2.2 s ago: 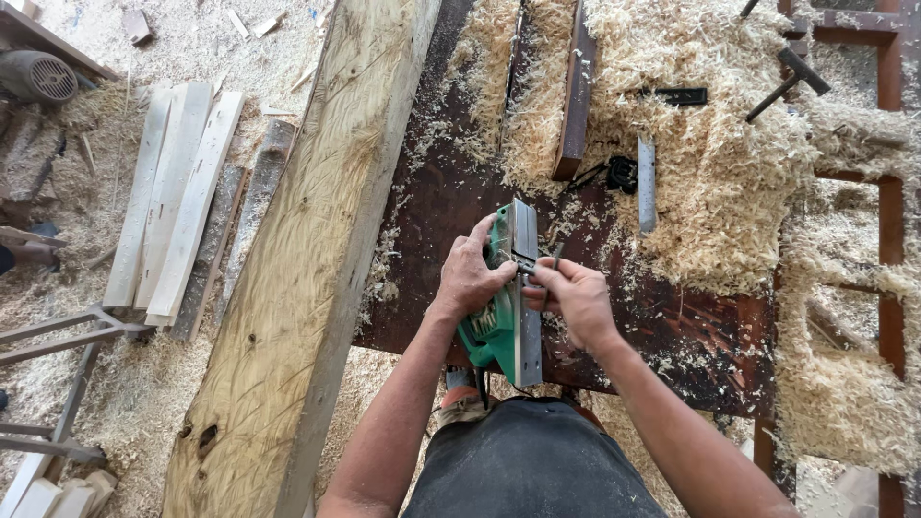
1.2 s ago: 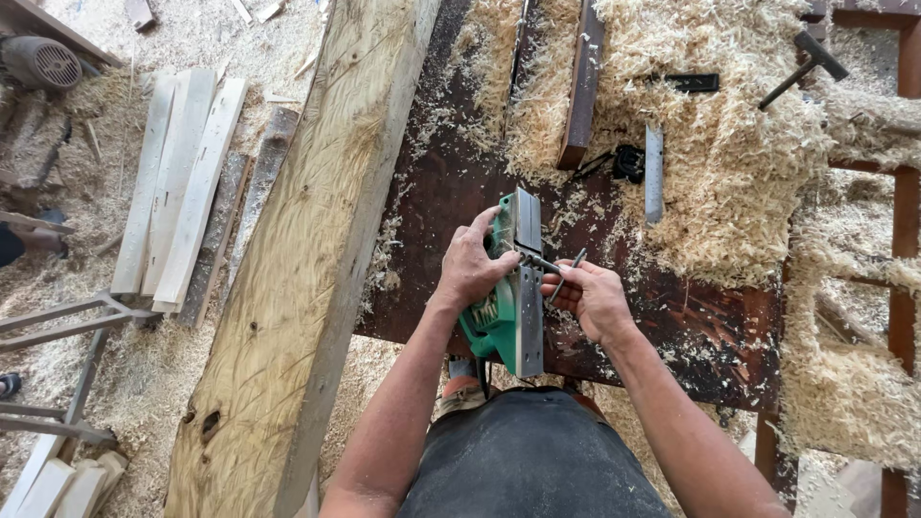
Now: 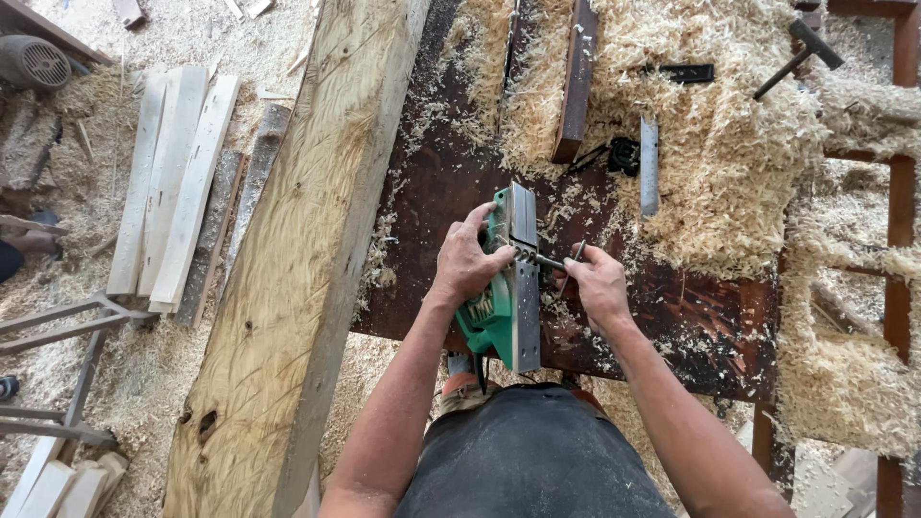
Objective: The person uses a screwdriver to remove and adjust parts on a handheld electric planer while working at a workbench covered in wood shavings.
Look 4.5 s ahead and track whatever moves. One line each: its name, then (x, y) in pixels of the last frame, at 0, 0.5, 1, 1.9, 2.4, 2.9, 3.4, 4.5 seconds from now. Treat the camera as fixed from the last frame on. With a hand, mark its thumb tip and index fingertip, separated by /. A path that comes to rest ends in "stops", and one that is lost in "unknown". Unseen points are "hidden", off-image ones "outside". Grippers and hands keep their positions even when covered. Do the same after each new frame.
green electric hand planer: (509, 281) (508, 280) (503, 285) (468, 283) (479, 294) (512, 295) (521, 312) (524, 312)
small T-handle socket wrench: (561, 266) (553, 265) (591, 251) (651, 228) (651, 228) (651, 228) hidden hidden
left hand: (510, 252)/(488, 201) (508, 253)/(487, 202) (491, 255)/(462, 216) (465, 253)/(439, 198) (471, 265)/(440, 217) (495, 262)/(449, 238) (504, 258)/(446, 219) (507, 266)/(462, 231)
right hand: (571, 261)/(572, 247) (571, 270)/(557, 271) (565, 279)/(561, 260) (572, 237)/(565, 220) (561, 198)/(561, 185) (521, 252)/(519, 253) (513, 256)/(517, 256) (520, 261)/(517, 262)

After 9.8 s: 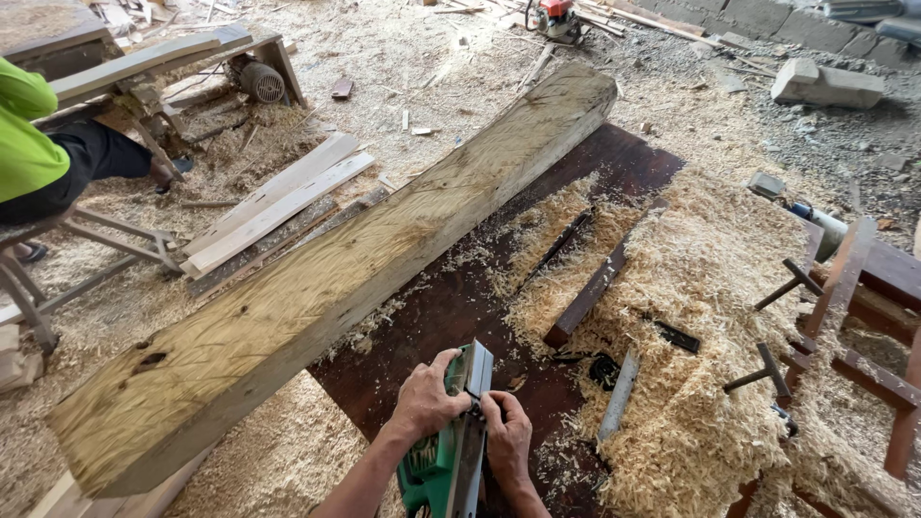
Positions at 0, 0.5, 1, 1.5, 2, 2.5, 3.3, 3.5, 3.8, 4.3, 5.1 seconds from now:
green electric hand planer: (455, 435) (456, 448) (455, 441) (454, 436) (449, 440) (478, 428) (467, 422) (473, 408) (478, 403) stops
thin black screwdriver key: (475, 399) (478, 398) (477, 401) (470, 395) (470, 395) (485, 394) (506, 391) (510, 390) (500, 391) stops
left hand: (465, 398)/(453, 348) (469, 401)/(456, 352) (465, 401)/(451, 350) (464, 398)/(452, 349) (463, 398)/(450, 349) (486, 385)/(471, 337) (482, 389)/(467, 342) (483, 395)/(471, 346) stops
right hand: (488, 398)/(482, 400) (486, 409)/(486, 402) (483, 405)/(486, 412) (482, 395)/(481, 399) (480, 410)/(480, 404) (501, 383)/(510, 387) (505, 388)/(512, 389) (510, 400)/(515, 398) (506, 402)/(506, 394) (496, 392)/(502, 390) (507, 395)/(514, 402)

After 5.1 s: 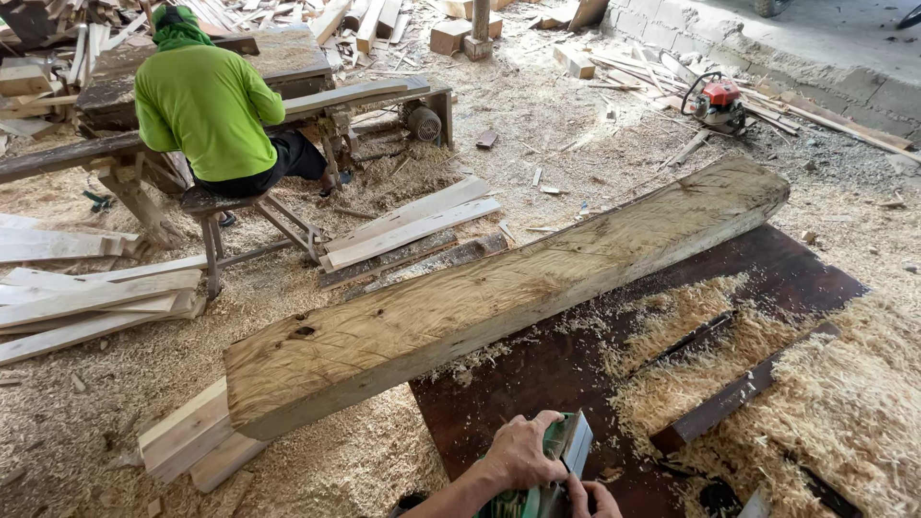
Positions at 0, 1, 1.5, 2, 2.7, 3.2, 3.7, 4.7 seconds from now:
green electric hand planer: (554, 469) (552, 470) (547, 471) (555, 467) (560, 460) (554, 459) (568, 438) (525, 497)
right hand: (572, 473)/(577, 483) (568, 476)/(571, 488) (567, 476)/(571, 476) (565, 469)/(567, 481) (564, 455)/(568, 462) (565, 459)/(570, 462) unknown

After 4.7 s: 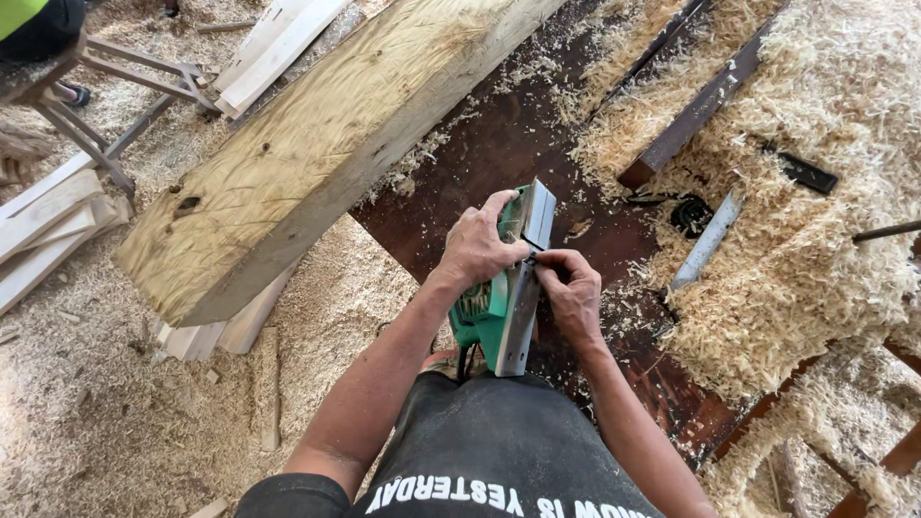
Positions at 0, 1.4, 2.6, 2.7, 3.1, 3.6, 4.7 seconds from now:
green electric hand planer: (511, 282) (503, 282) (515, 282) (516, 279) (512, 285) (508, 263) (486, 244)
slotted metal planer blade plate: hidden (536, 261) (541, 256) (554, 253) (586, 265) (616, 346) (587, 291)
left hand: (524, 249)/(510, 190) (514, 248)/(502, 191) (511, 270)/(519, 248) (514, 271)/(524, 247) (521, 263)/(495, 210) (500, 246)/(475, 176) (490, 206)/(463, 165)
right hand: (540, 264)/(538, 256) (607, 240)/(608, 235) (549, 281)/(546, 261) (560, 273)/(560, 255) (603, 257)/(603, 251) (602, 306)/(597, 297) (584, 263)/(584, 255)

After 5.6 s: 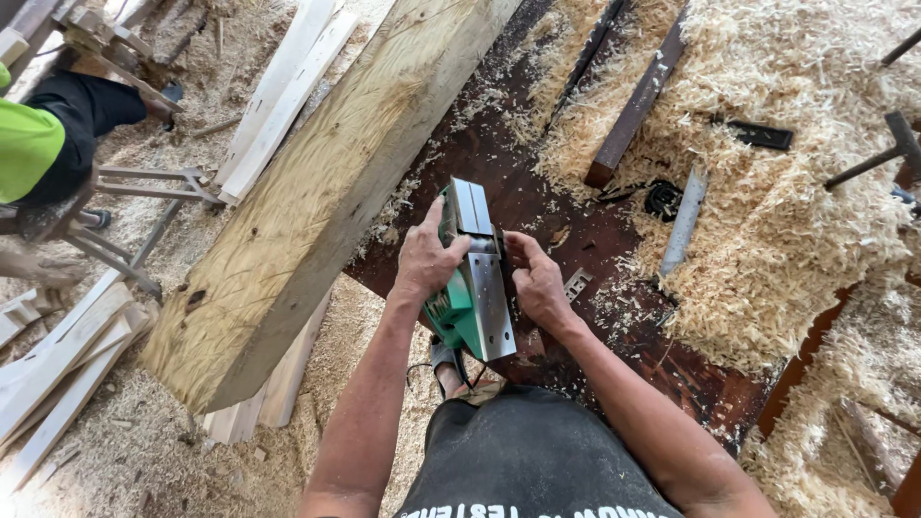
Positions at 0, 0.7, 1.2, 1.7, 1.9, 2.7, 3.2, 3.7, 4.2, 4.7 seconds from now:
green electric hand planer: (472, 272) (468, 272) (483, 287) (486, 284) (487, 279) (483, 279) (484, 278) (484, 283) (480, 282) (475, 279)
small T-handle socket wrench: (663, 292) (663, 292) (663, 292) (663, 292) (692, 306) (849, 385) (744, 371) (673, 315) (502, 244) (493, 239)
left hand: (461, 239)/(434, 195) (458, 232)/(437, 191) (485, 248)/(471, 198) (485, 241)/(472, 196) (486, 241)/(467, 196) (486, 240)/(471, 196) (477, 242)/(450, 201) (480, 249)/(451, 208) (475, 250)/(447, 206) (474, 247)/(444, 202)
right hand: (519, 270)/(502, 231) (531, 287)/(518, 253) (765, 384)/(761, 378) (688, 319)/(686, 316) (685, 278)/(682, 275) (859, 382)/(852, 374) (741, 374)/(735, 384) (689, 315)/(688, 320) (521, 233)/(517, 228) (517, 224)/(516, 217)

